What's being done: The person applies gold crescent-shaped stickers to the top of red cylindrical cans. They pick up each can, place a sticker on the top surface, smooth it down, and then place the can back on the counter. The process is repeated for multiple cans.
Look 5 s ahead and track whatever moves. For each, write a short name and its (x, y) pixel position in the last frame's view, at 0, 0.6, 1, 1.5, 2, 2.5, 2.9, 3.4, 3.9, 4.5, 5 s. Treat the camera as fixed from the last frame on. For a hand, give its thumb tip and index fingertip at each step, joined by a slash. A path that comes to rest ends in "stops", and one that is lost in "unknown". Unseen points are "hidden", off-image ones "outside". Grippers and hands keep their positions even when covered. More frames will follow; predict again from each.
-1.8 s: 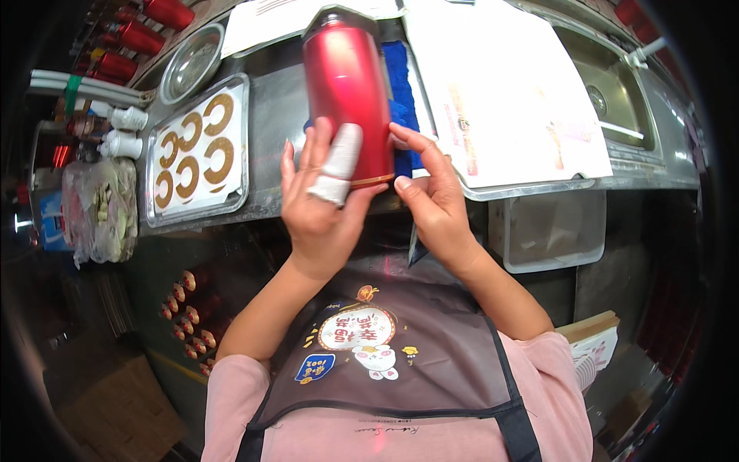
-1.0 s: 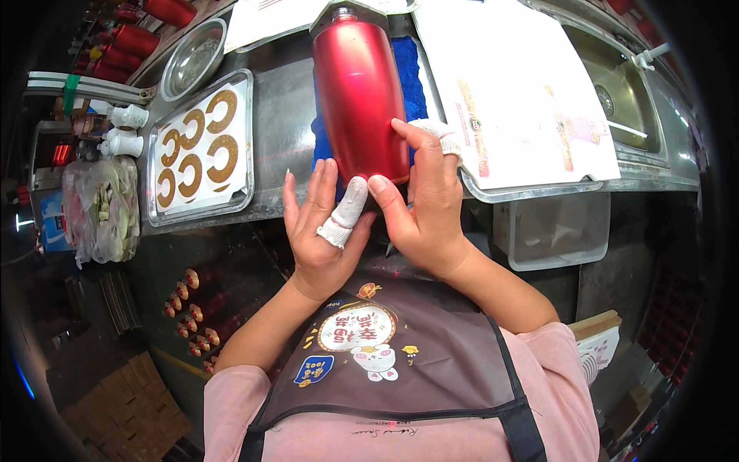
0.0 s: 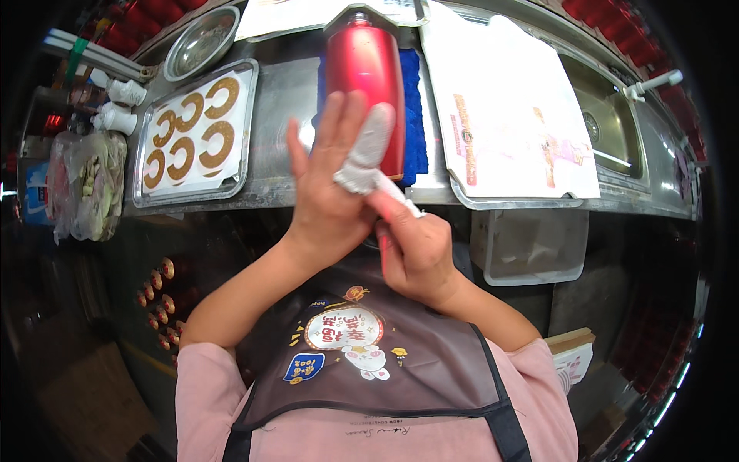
pink and gold label decal: (558, 149) (558, 149) (558, 149) (558, 149) (558, 149) (558, 149) (553, 149) (582, 120) (532, 87) (533, 78) (519, 64)
dark blue scraper card: hidden hidden hidden hidden (532, 196) (612, 163) (592, 193) (604, 167) (578, 94) (562, 110) (589, 159)
left hand: (374, 183)/(383, 122) (372, 188)/(356, 132) (382, 189)/(349, 118) (386, 176)/(398, 132) (370, 184)/(327, 110) (364, 184)/(323, 115) (366, 185)/(322, 114) (370, 188)/(339, 116) (374, 189)/(342, 117) (384, 193)/(350, 118) (374, 200)/(318, 105)
right hand: (389, 227)/(368, 193) (415, 218)/(413, 186) (412, 221)/(408, 190) (415, 220)/(393, 193) (536, 137)/(537, 121) (597, 122)/(593, 134) (579, 150)/(584, 158) (599, 107)/(604, 111) (544, 55)/(551, 63) (541, 64)/(545, 66) (539, 70)/(551, 72)

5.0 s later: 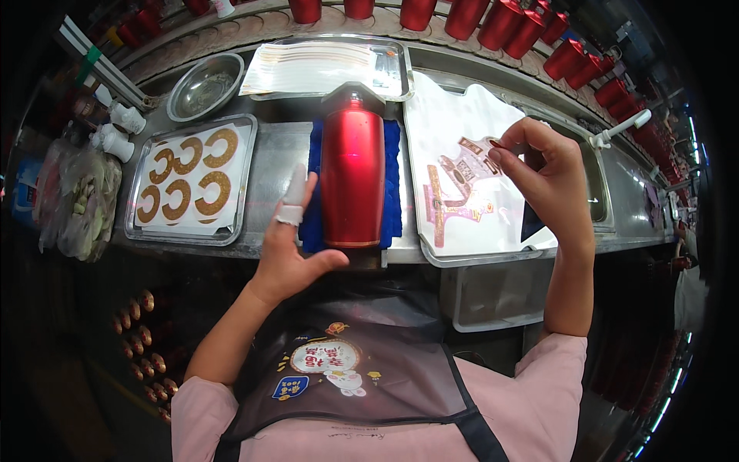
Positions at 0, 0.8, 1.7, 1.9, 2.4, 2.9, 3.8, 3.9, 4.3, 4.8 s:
pink and gold label decal: (471, 164) (360, 182) stops
dark blue scraper card: (532, 222) (434, 169) hidden hidden hidden hidden hidden hidden hidden hidden
left hand: (352, 258)/(310, 174) (324, 223)/(323, 175) (355, 214)/(354, 157) unknown
right hand: (494, 151)/(505, 152) (371, 127)/(375, 119) (367, 219)/(362, 162) (365, 233)/(366, 169) (366, 215)/(370, 153) (364, 210)/(364, 153) (371, 199)/(370, 141) (374, 211)/(377, 153) (371, 220)/(371, 158) (372, 231)/(374, 162)

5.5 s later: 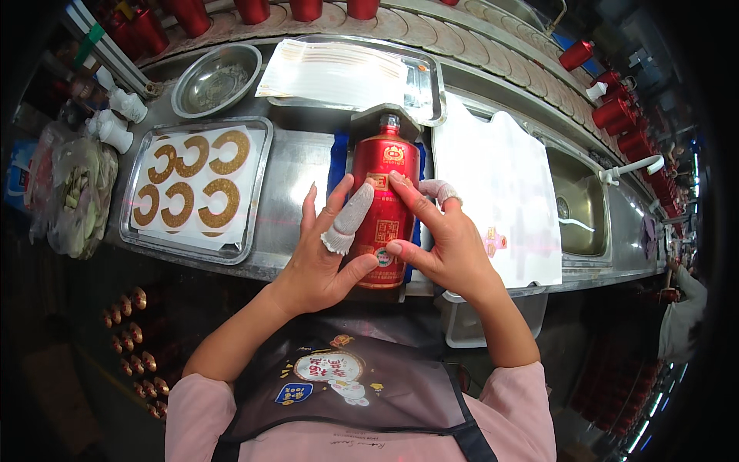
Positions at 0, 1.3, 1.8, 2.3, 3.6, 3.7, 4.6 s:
pink and gold label decal: (387, 214) (388, 210) (388, 209) (387, 206) (387, 207) (386, 208) (370, 202)
dark blue scraper card: hidden hidden (449, 293) (447, 295) hidden hidden (464, 197)
left hand: (376, 262)/(374, 197) (379, 260)/(375, 197) (358, 248)/(337, 174) (364, 259)/(335, 177) (370, 261)/(366, 196) (368, 259)/(363, 194) (347, 255)/(333, 184)
right hand: (389, 250)/(396, 181) (390, 232)/(400, 160) (400, 247)/(413, 174) (396, 259)/(408, 182) (386, 248)/(393, 178) (386, 245)/(392, 179) (487, 174)/(466, 174)

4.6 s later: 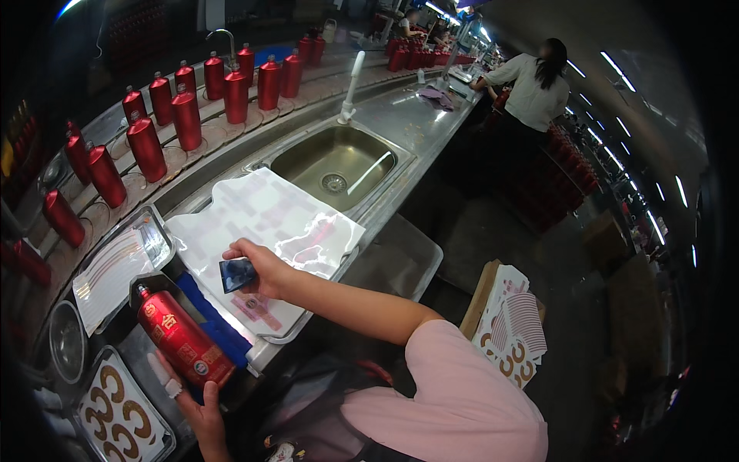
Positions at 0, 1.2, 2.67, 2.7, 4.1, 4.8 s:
pink and gold label decal: (185, 343) (192, 341) (188, 337) (187, 335) (182, 359) (196, 332)
dark blue scraper card: (237, 274) (137, 322) (174, 335) (186, 354) (230, 355) (232, 321)
left hand: (208, 384)/(159, 354) (231, 376)/(160, 354) (207, 383)/(172, 358) (205, 384)/(173, 360) (239, 382)/(181, 346) (233, 378)/(171, 357)
right hand: (231, 245)/(224, 258) (146, 320)/(127, 316) (189, 345)/(173, 347) (203, 365)/(187, 371) (227, 350)/(227, 334) (223, 321)/(225, 310)

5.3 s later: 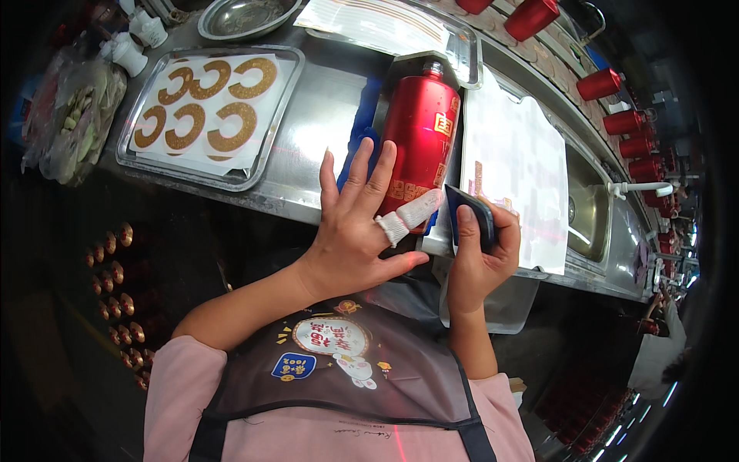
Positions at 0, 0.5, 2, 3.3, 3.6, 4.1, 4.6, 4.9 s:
red metallic bottle: (418, 144) (418, 145) (414, 151) (403, 150) (403, 149) (412, 150) stops
pink and gold label decal: (440, 156) (441, 152) (418, 158) (388, 145) (381, 145) (414, 154) (423, 157) (407, 153)
dark blue scraper card: (470, 218) (425, 225) (424, 210) (451, 202) (459, 207) (469, 196) (485, 124) (457, 131)
left hand: (412, 256)/(426, 203) (392, 230)/(389, 169) (397, 234)/(390, 135) (395, 250)/(383, 142) (381, 235)/(372, 130) (398, 228)/(398, 144) (401, 231)/(401, 137) (391, 233)/(392, 140)
right hand: (461, 211)/(478, 203) (415, 226)/(424, 209) (418, 204)/(428, 189) (449, 199)/(459, 200) (450, 200)/(458, 198) (464, 185)/(472, 183) (477, 119)/(486, 121) (453, 133)/(461, 123)

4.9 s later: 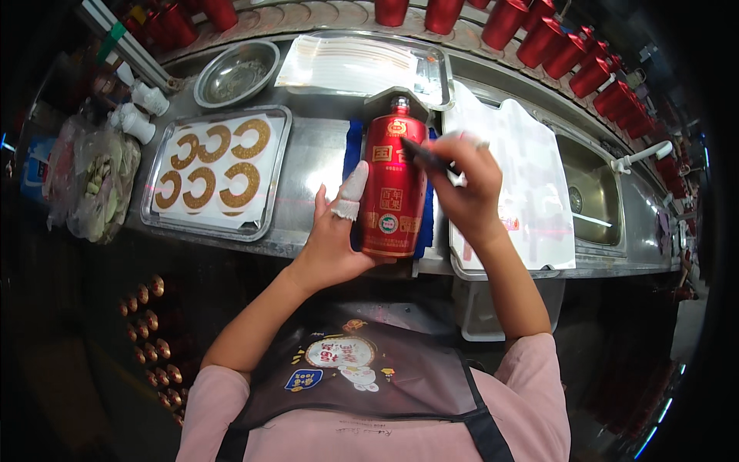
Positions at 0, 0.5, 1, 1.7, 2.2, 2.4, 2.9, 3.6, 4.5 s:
red metallic bottle: (394, 182) (394, 180) (394, 186) (377, 214) (168, 307) (173, 309) (175, 319) (154, 312) (154, 312)
pink and gold label decal: (391, 185) (389, 183) (395, 187) (386, 216) hidden hidden hidden hidden hidden
dark blue scraper card: (426, 157) (416, 231) (486, 153) (435, 270) (464, 248) (474, 239) hidden hidden (502, 227)
left hand: (390, 259)/(374, 176) (384, 254)/(382, 183) (351, 129)/(361, 121) (350, 124)/(346, 119) (169, 304)/(164, 308) (173, 306)/(168, 312) (170, 315)/(167, 322) (178, 207)/(177, 198) outside
right hand: (425, 160)/(427, 149) (408, 224)/(415, 208) (486, 142)/(494, 126) (402, 275)/(401, 206) (373, 252)/(339, 177) (448, 209)/(434, 133) (460, 208)/(435, 161) (458, 223)/(462, 217) (492, 196)/(491, 192)

